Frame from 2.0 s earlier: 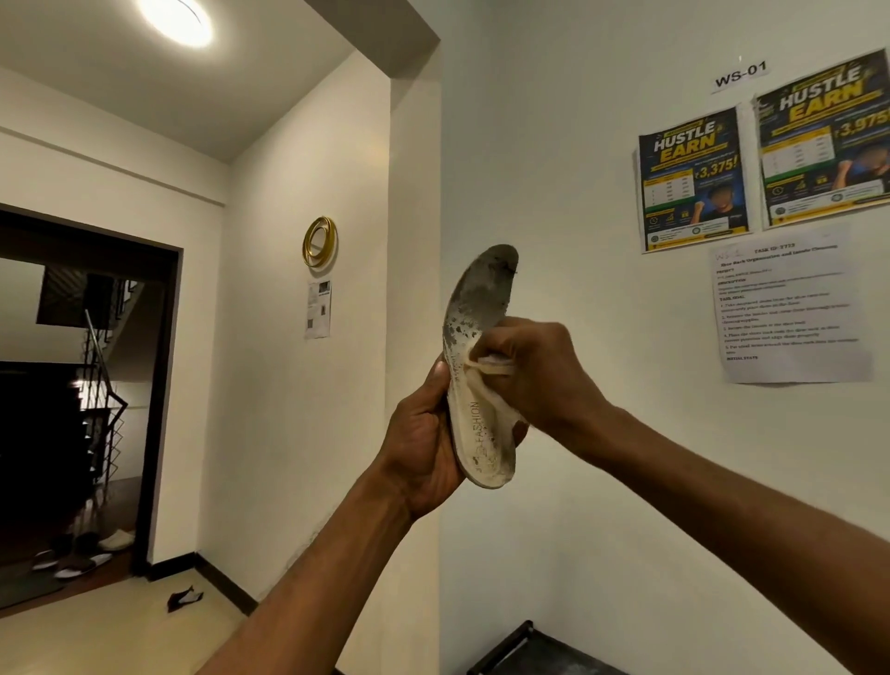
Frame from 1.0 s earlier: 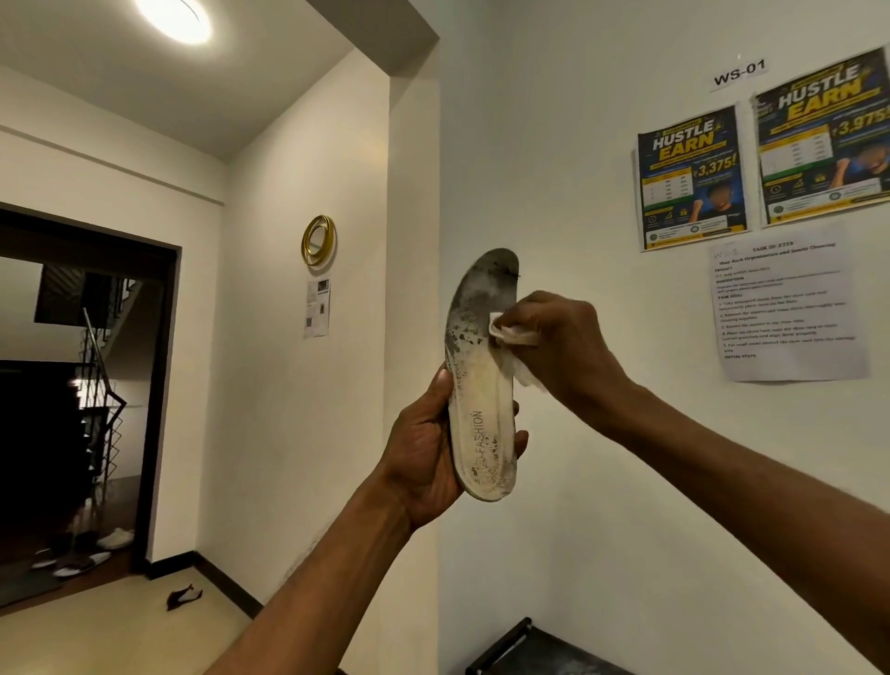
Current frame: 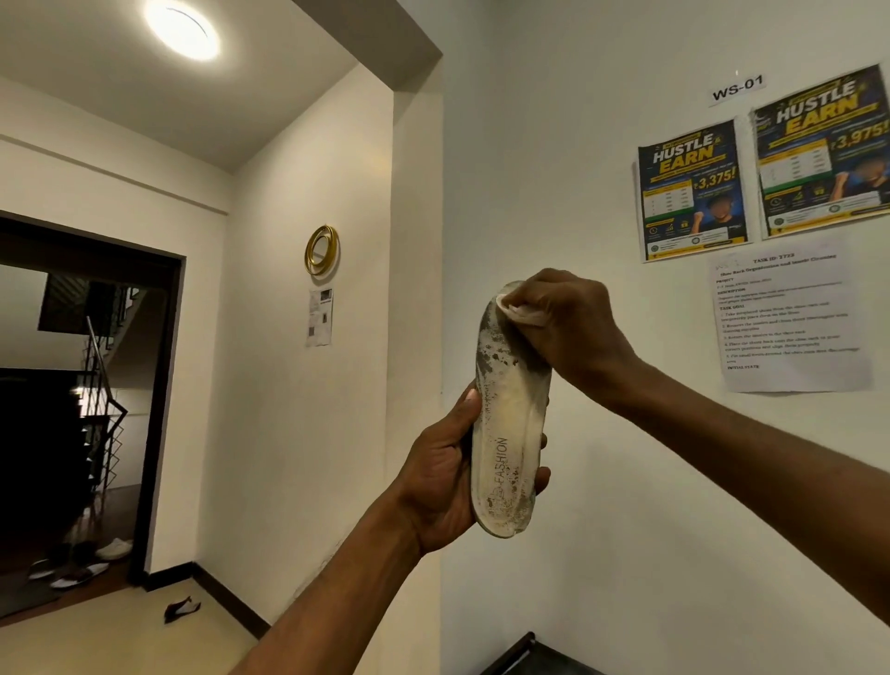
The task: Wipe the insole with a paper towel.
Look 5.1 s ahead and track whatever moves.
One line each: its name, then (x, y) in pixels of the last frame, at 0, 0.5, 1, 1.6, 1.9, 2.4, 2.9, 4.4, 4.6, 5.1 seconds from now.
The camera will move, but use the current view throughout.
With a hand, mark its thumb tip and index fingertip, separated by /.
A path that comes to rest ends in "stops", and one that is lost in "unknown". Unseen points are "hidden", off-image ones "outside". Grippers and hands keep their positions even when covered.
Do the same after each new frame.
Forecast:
white insole with large dark toe patch: (509, 409) (513, 414) (496, 396) (470, 378) (455, 370) (406, 367) (385, 370) (476, 390) (477, 398) (480, 412)
white paper towel: (519, 312) (522, 301) (504, 335) (477, 379) (462, 407) (444, 447) (430, 451) (495, 328) (518, 298) (506, 286)
left hand: (480, 393)/(528, 397) (482, 392)/(529, 398) (466, 385)/(511, 392) (440, 378)/(483, 371) (423, 375)/(471, 372) (378, 369)/(426, 368) (356, 371)/(407, 370) (450, 373)/(498, 381) (450, 382)/(499, 392) (453, 392)/(502, 401)
right hand: (513, 316)/(510, 299) (511, 303)/(509, 288) (496, 350)/(493, 322) (459, 386)/(459, 368) (444, 417)/(441, 395) (421, 465)/(421, 440) (415, 472)/(409, 453) (487, 338)/(487, 325) (501, 303)/(507, 289) (491, 292)/(496, 279)

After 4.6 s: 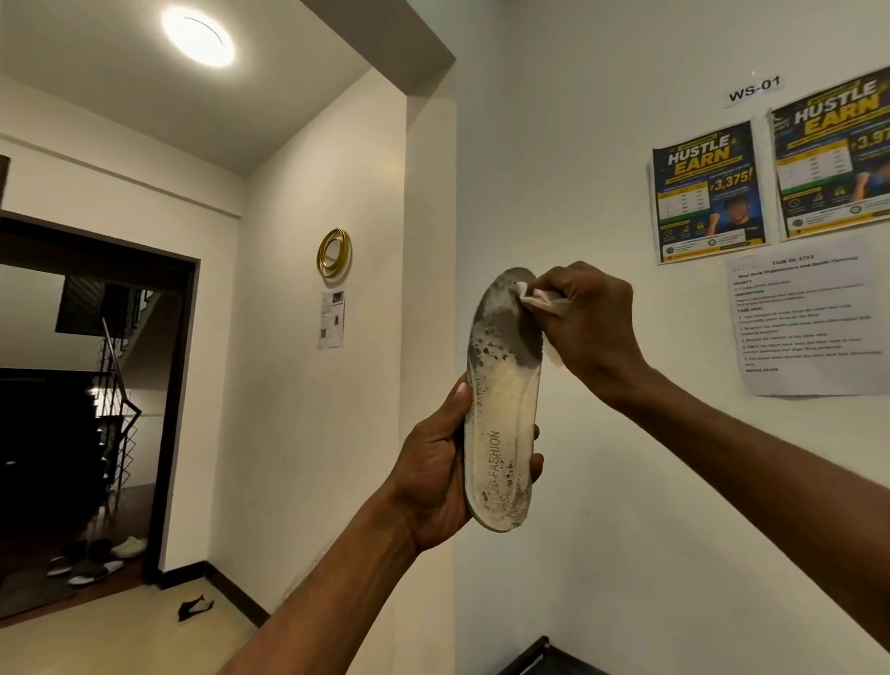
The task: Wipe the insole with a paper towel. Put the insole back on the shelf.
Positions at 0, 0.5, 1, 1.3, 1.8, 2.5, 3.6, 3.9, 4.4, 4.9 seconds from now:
white insole with large dark toe patch: (503, 399) (506, 414) (491, 401) (462, 380) (419, 368) (291, 616) outside outside stops
white paper towel: (541, 301) (529, 290) (488, 326) (464, 351) (446, 389) (311, 624) outside outside outside outside
left hand: (475, 384)/(522, 394) (478, 394)/(526, 403) (463, 380)/(511, 387) (433, 369)/(480, 371) (392, 369)/(439, 363) (267, 609)/(311, 601) outside outside outside outside
right hand: (524, 306)/(530, 292) (514, 295)/(518, 282) (473, 330)/(472, 320) (444, 361)/(444, 347) (421, 379)/(423, 363) (297, 604)/(297, 595) outside outside outside outside

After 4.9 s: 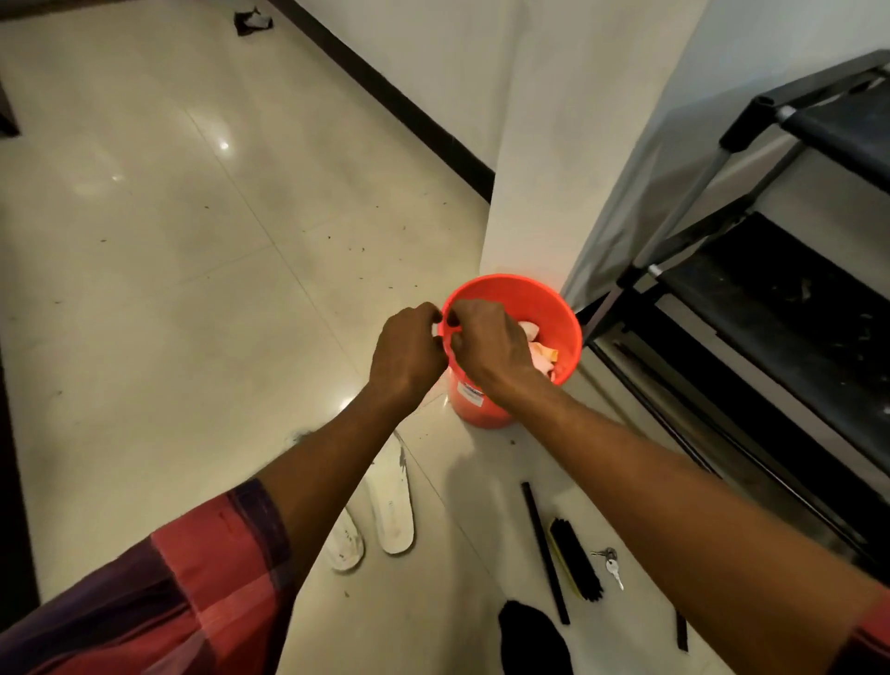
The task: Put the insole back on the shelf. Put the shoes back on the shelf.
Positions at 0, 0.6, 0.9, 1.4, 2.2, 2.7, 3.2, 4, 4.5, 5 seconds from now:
white insole with large dark toe patch: (342, 536) (319, 490) (318, 491) (322, 466) hidden outside outside (884, 385) stops
white insole with faded toe: (389, 490) (379, 473) (379, 473) (387, 448) hidden outside outside outside stops
left hand: (434, 338)/(438, 319) (340, 518)/(326, 510) (340, 521)/(322, 507) (330, 495)/(319, 485) (846, 406)/(801, 345) (798, 477)/(784, 434) outside/(858, 351) unknown
right hand: (465, 328)/(453, 319) (391, 503)/(400, 484) (398, 499)/(400, 483) (415, 475)/(408, 464) outside outside outside unknown

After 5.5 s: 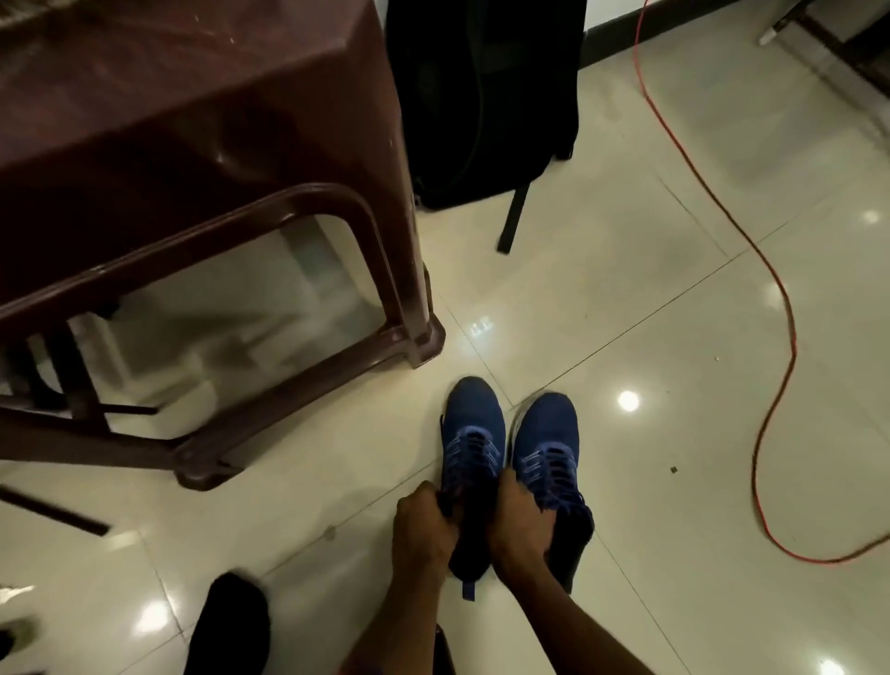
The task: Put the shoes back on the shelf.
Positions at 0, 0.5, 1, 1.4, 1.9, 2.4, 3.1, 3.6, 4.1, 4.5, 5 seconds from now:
blue sneaker (left foot): (471, 473) (584, 559) (542, 491) (551, 466) (600, 272) outside hidden outside outside outside outside
blue sneaker (right foot): (552, 480) (615, 412) (636, 512) (644, 507) (865, 379) hidden hidden hidden hidden hidden hidden
left hand: (452, 508)/(443, 506) (615, 438)/(591, 446) (543, 534)/(521, 530) (532, 488)/(527, 502) (554, 325)/(544, 328) unknown
right hand: (490, 500)/(494, 488) (656, 448)/(660, 444) (678, 548)/(673, 543) (662, 542)/(667, 539) outside unknown

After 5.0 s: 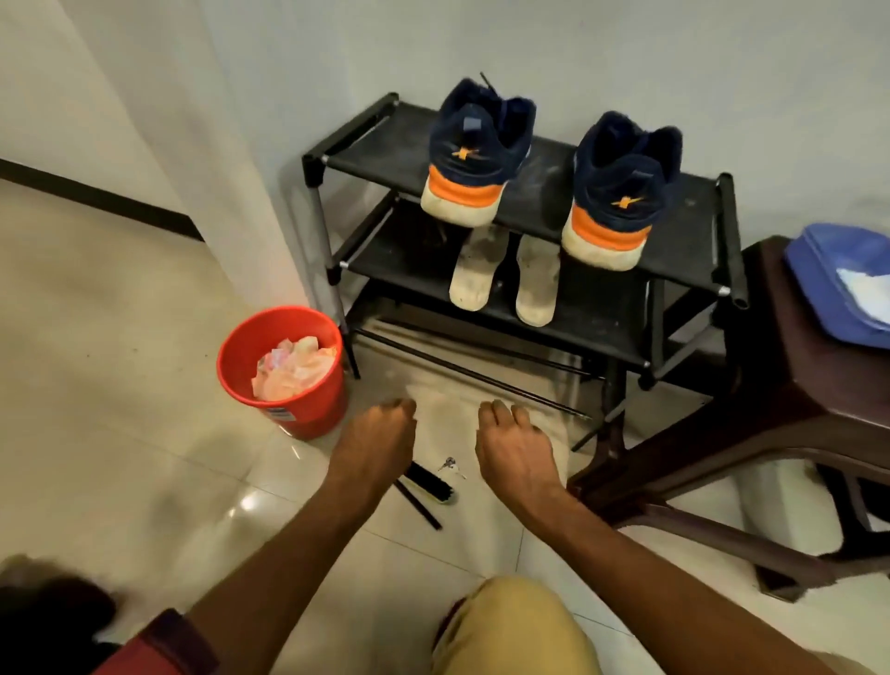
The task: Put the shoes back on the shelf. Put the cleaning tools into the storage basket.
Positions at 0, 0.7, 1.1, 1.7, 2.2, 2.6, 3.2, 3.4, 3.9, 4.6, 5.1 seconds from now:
longer dark rod: (417, 504) (400, 477) (393, 474) (578, 303) hidden outside outside outside outside stops
shorter dark rod: (501, 449) (500, 448) (466, 455) (551, 307) outside outside hidden hidden hidden hidden hidden
left hand: (405, 424)/(406, 418) (423, 523)/(428, 530) (414, 523)/(421, 525) (540, 428)/(539, 431) outside outside outside outside outside (612, 229)/(600, 230) (424, 462)/(428, 452)
right hand: (497, 447)/(493, 417) (519, 506)/(513, 485) (486, 493)/(481, 479) (571, 410)/(557, 395) outside outside outside outside outside (624, 258)/(619, 261) (468, 444)/(461, 439)

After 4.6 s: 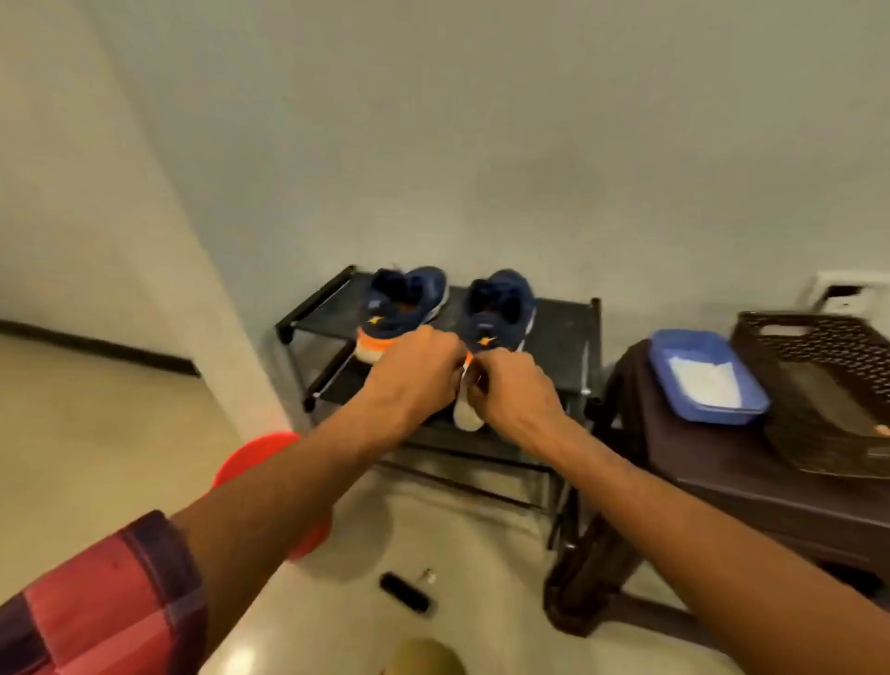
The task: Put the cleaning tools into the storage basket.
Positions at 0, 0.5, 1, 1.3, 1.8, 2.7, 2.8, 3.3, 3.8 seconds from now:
black-bristled shoe brush: (406, 592) (406, 592) (421, 594) (420, 601) (423, 452) (845, 265) (883, 305) (844, 387) (836, 373)
bunch of keys: (428, 576) (428, 576) (421, 565) (429, 530) (452, 423) outside outside outside outside
left hand: (457, 368)/(455, 367) (395, 570)/(400, 559) (422, 602)/(419, 583) (397, 598)/(409, 587) (393, 459)/(406, 438) (791, 256)/(810, 247) (835, 293)/(855, 287) (818, 394)/(834, 375) (823, 368)/(849, 349)
right hand: (475, 383)/(475, 385) (435, 547)/(430, 542) (428, 563)/(427, 564) (431, 577)/(435, 575) (458, 434)/(452, 428) outside outside outside/(889, 405) outside

